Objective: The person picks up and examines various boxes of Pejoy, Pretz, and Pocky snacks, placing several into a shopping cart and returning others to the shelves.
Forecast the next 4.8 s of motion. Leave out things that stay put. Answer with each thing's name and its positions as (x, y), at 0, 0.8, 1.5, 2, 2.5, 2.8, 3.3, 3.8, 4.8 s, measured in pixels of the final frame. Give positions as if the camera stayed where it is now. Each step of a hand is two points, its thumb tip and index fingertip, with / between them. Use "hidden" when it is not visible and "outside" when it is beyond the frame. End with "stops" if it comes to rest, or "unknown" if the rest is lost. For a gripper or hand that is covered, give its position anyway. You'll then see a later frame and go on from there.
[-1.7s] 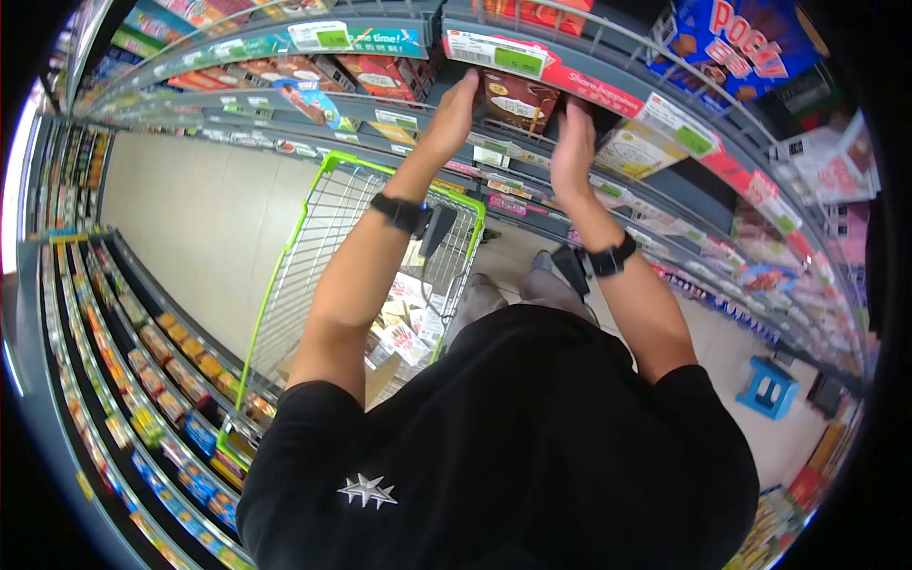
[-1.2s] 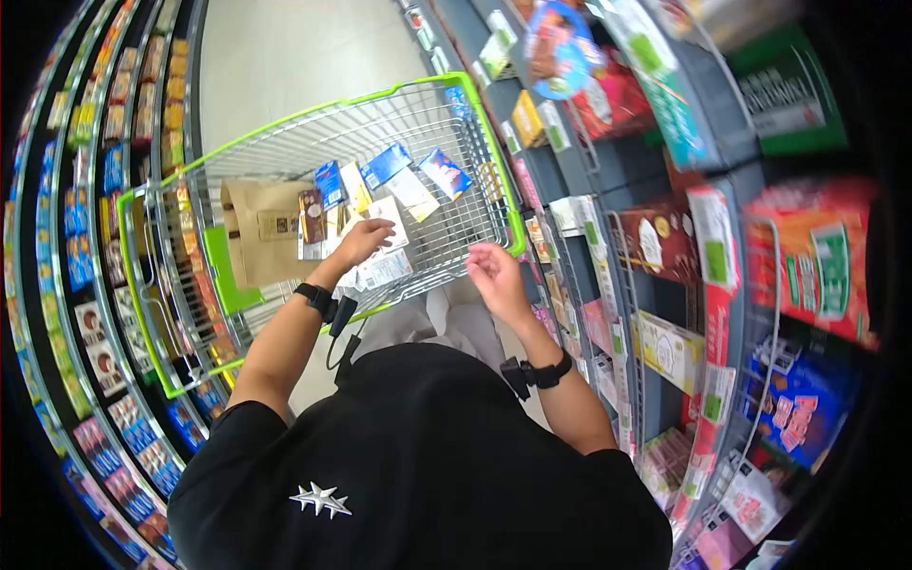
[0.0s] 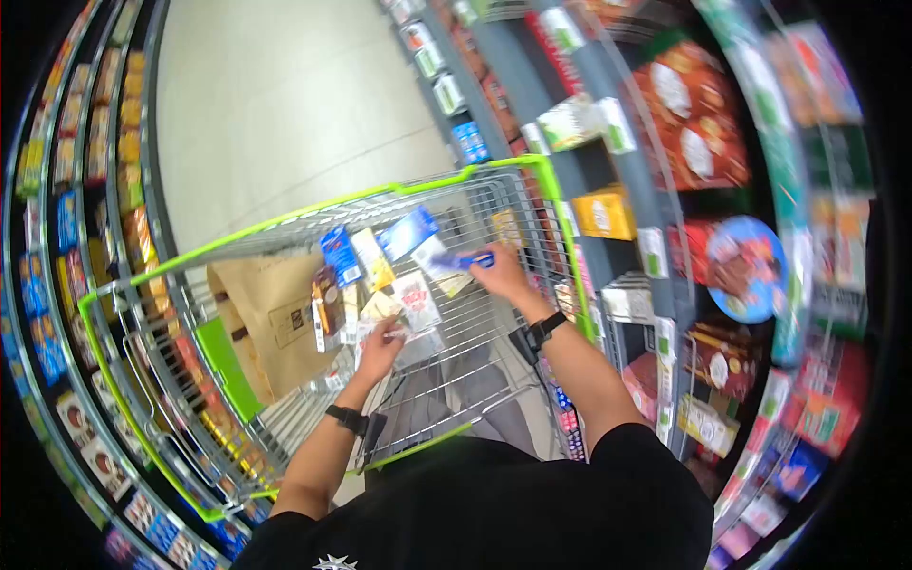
blue Pocky box: (465, 261) (625, 527) (679, 524) (686, 505) (675, 491) (668, 470) (652, 480) (640, 455) (640, 445)
pair of blue Pocky boxes: (798, 467) (798, 467) (785, 471) (791, 488) (671, 533) (658, 515) (628, 519) (620, 494) (621, 487)
left hand: (401, 339)/(395, 317) (629, 529)/(625, 504) (700, 534)/(707, 532) (718, 522)/(712, 513) (692, 524)/(713, 476) (683, 507)/(695, 452) (664, 506)/(675, 479) (652, 480)/(652, 475) (652, 475)/(652, 470)
right hand: (472, 269)/(485, 252) (649, 515)/(657, 497) (788, 484)/(797, 466) (795, 501)/(805, 493) (689, 532)/(684, 514) (678, 514)/(675, 496) (668, 506)/(657, 496) (663, 478)/(647, 471) (667, 472)/(649, 466)

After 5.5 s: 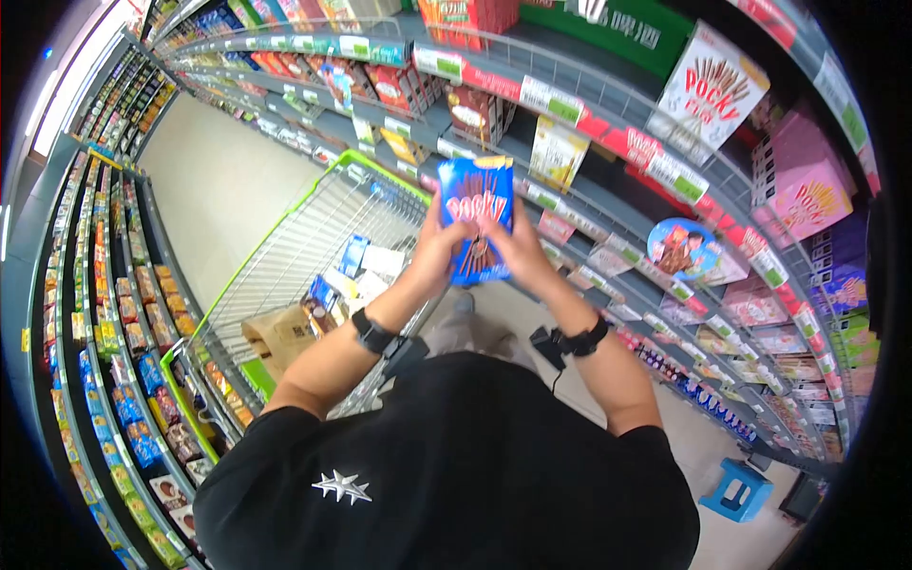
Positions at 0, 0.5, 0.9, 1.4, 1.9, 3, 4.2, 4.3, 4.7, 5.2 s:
blue Pocky box: (477, 221) (523, 100) (579, 16) (572, 22) (551, 39) (566, 44) stops
pair of blue Pocky boxes: (511, 166) (519, 32) outside outside hidden hidden hidden hidden hidden hidden
white Pocky box: hidden hidden hidden hidden hidden hidden (375, 294) (366, 289) (345, 265) (513, 275)
left hand: (474, 225)/(463, 189) (502, 68)/outside (556, 21)/outside outside outside (391, 282)/(392, 281) (352, 338)/(350, 338) (348, 336)/(346, 336) (322, 265)/(326, 256) (485, 249)/(510, 265)
right hand: (483, 219)/(493, 189) (519, 65)/outside (558, 25)/outside (612, 3)/outside (602, 2)/outside (418, 256)/(422, 262) (376, 296)/(379, 287) (364, 288)/(369, 280) (341, 246)/(337, 252) (528, 291)/(520, 261)

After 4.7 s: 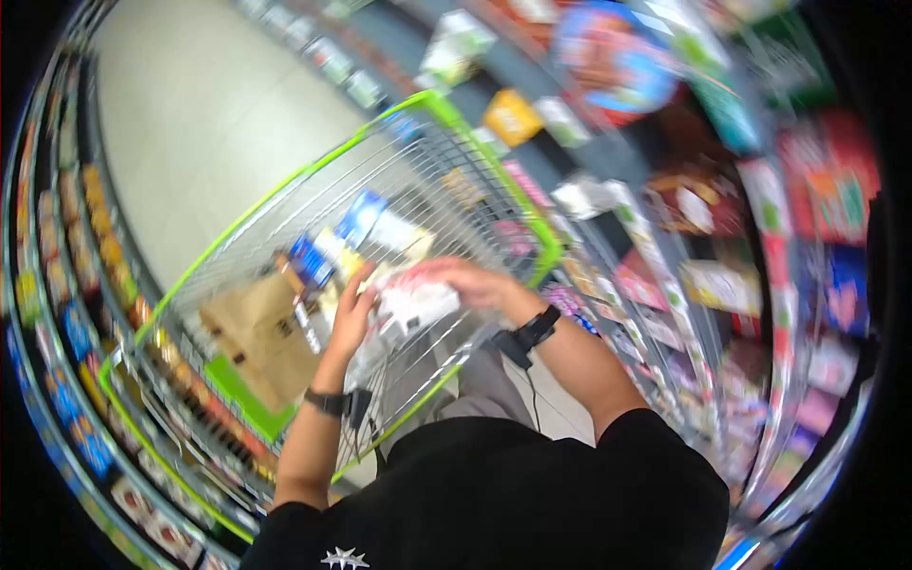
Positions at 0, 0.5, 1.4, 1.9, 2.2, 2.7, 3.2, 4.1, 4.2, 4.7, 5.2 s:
white Pocky box: (418, 301) (650, 392) (709, 454) (713, 453) (715, 452) (698, 450) (701, 474) (703, 467) (696, 463) (793, 417) hidden
white Pocky box: (831, 372) (831, 372) (831, 372) (835, 372) (801, 433) (749, 453) (733, 446) (725, 452) (717, 450) (781, 445) (833, 417)
left hand: (372, 288)/(372, 267) (640, 365)/(638, 368) (699, 464)/(723, 435) (702, 463)/(726, 435) (705, 459)/(728, 431) (705, 439)/(729, 409) (711, 451)/(750, 404) (710, 449)/(751, 408) (703, 449)/(744, 409) (765, 453)/(791, 409) (830, 407)/(854, 383)
right hand: (422, 276)/(405, 276) (660, 414)/(666, 387) (764, 465)/(786, 445) (831, 375)/(837, 361) (813, 436)/(827, 396) (768, 445)/(765, 422) (755, 447)/(753, 425) (748, 456)/(744, 418) (743, 444)/(732, 414) (776, 447)/(786, 418) (825, 410)/(838, 398)

